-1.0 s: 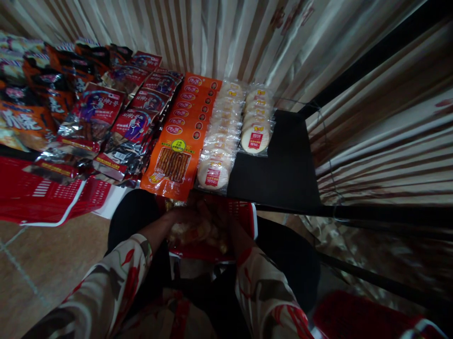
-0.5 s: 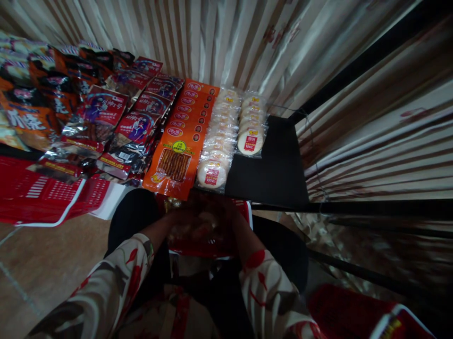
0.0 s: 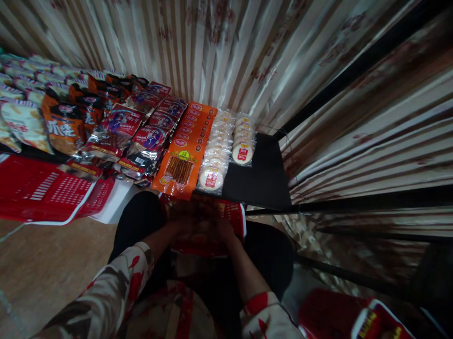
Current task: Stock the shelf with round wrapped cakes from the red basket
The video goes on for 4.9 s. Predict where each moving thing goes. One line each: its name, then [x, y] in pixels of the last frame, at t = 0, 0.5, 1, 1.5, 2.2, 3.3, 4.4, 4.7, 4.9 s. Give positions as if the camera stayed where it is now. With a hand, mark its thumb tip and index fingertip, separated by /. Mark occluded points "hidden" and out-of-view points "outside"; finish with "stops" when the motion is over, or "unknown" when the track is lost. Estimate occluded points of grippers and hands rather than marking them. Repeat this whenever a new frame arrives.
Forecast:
round white wrapped cake with red label: hidden [206, 221] [207, 219] [218, 223] [231, 225] [237, 219] [246, 187] [245, 179] [244, 173]
left hand: [202, 228]/[202, 225] [201, 229]/[202, 224] [199, 222]/[201, 218] [208, 223]/[208, 220] [226, 225]/[225, 220] [240, 235]/[232, 215] [240, 202]/[243, 193] [243, 192]/[247, 185] [245, 187]/[249, 184]
right hand: [209, 225]/[206, 219] [213, 222]/[209, 215] [216, 220]/[214, 217] [228, 228]/[228, 222] [245, 250]/[239, 253] [266, 221]/[259, 225] [260, 198]/[257, 191] [259, 188]/[256, 182] [257, 181]/[254, 176]

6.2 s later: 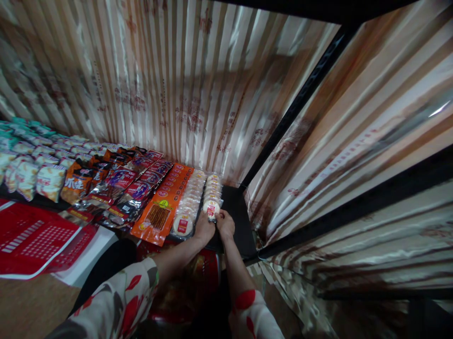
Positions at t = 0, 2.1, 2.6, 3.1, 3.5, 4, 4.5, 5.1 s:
round white wrapped cake with red label: hidden hidden [165, 274] [176, 273] [184, 269] [195, 260] [207, 244] [211, 228]

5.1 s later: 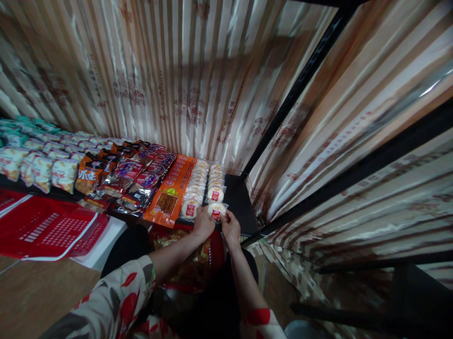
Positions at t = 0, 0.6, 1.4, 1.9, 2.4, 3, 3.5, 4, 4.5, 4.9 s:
round white wrapped cake with red label: [217, 212] [217, 205] [216, 200] stops
left hand: [209, 218]/[211, 210] [212, 216]/[215, 208] [214, 217]/[217, 207] [214, 217]/[220, 211] [193, 245]/[199, 250] [173, 263]/[176, 260] [178, 265]/[178, 266] [179, 259]/[178, 262] [176, 249]/[177, 255] [181, 241]/[181, 245]
right hand: [222, 215]/[223, 210] [223, 208]/[223, 204] [223, 203]/[224, 199] [224, 206]/[227, 202] [203, 237]/[200, 232] [181, 267]/[178, 261] [181, 266]/[177, 257] [182, 265]/[177, 261] [184, 258]/[181, 258] [188, 249]/[186, 250]

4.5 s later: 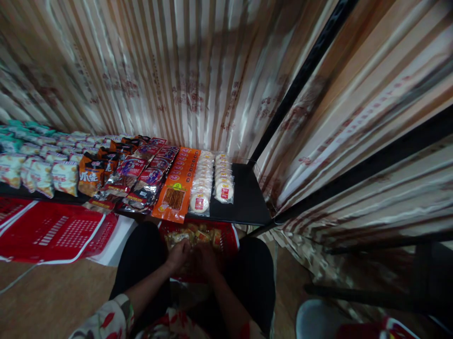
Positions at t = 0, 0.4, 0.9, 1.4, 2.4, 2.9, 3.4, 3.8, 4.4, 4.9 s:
round white wrapped cake with red label: hidden [198, 246] [206, 240] [214, 237] [223, 235] [227, 240] [226, 224] [227, 212] [224, 199] [223, 197]
left hand: [188, 244]/[189, 250] [192, 236]/[193, 240] [199, 235]/[201, 233] [206, 242]/[205, 239] [210, 243]/[216, 239] [216, 241]/[223, 242] [214, 224]/[225, 219] [219, 228]/[231, 216] [223, 223]/[229, 209] [223, 220]/[228, 207]
right hand: [196, 252]/[194, 252] [200, 243]/[198, 244] [212, 232]/[211, 233] [223, 237]/[221, 233] [243, 244]/[240, 239] [234, 243]/[233, 238] [234, 227]/[235, 222] [234, 215]/[236, 212] [231, 202]/[233, 201] [231, 200]/[231, 199]

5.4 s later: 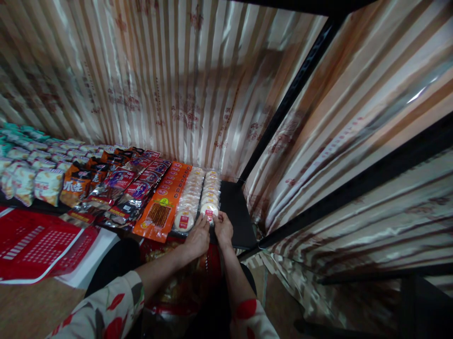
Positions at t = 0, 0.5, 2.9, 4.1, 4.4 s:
left hand: [207, 236]/[211, 222] [206, 238]/[209, 221] [165, 279]/[166, 277] [176, 270]/[180, 262] [181, 268]/[184, 253]
right hand: [215, 216]/[215, 215] [215, 218]/[218, 212] [180, 274]/[176, 268] [192, 259]/[189, 253] [193, 259]/[188, 255]

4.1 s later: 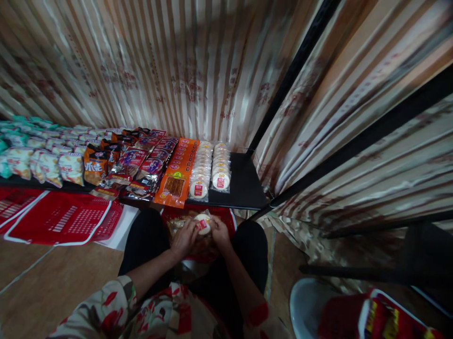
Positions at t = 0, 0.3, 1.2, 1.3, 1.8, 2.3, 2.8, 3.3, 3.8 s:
round white wrapped cake with red label: [202, 224] [207, 225] [219, 207] [220, 206] [223, 199] [224, 189] [223, 187] stops
left hand: [198, 229]/[200, 223] [202, 228]/[203, 216] [214, 210]/[212, 203] [215, 209]/[213, 202] [215, 206]/[216, 195] [218, 203]/[218, 189] [219, 204]/[218, 190] [219, 207]/[220, 192] [206, 214]/[214, 214]
right hand: [210, 220]/[207, 217] [212, 220]/[206, 217] [224, 209]/[224, 205] [225, 208]/[225, 203] [228, 202]/[228, 197] [230, 192]/[229, 188] [229, 189]/[228, 187] [229, 189]/[230, 188] [233, 194]/[233, 192]

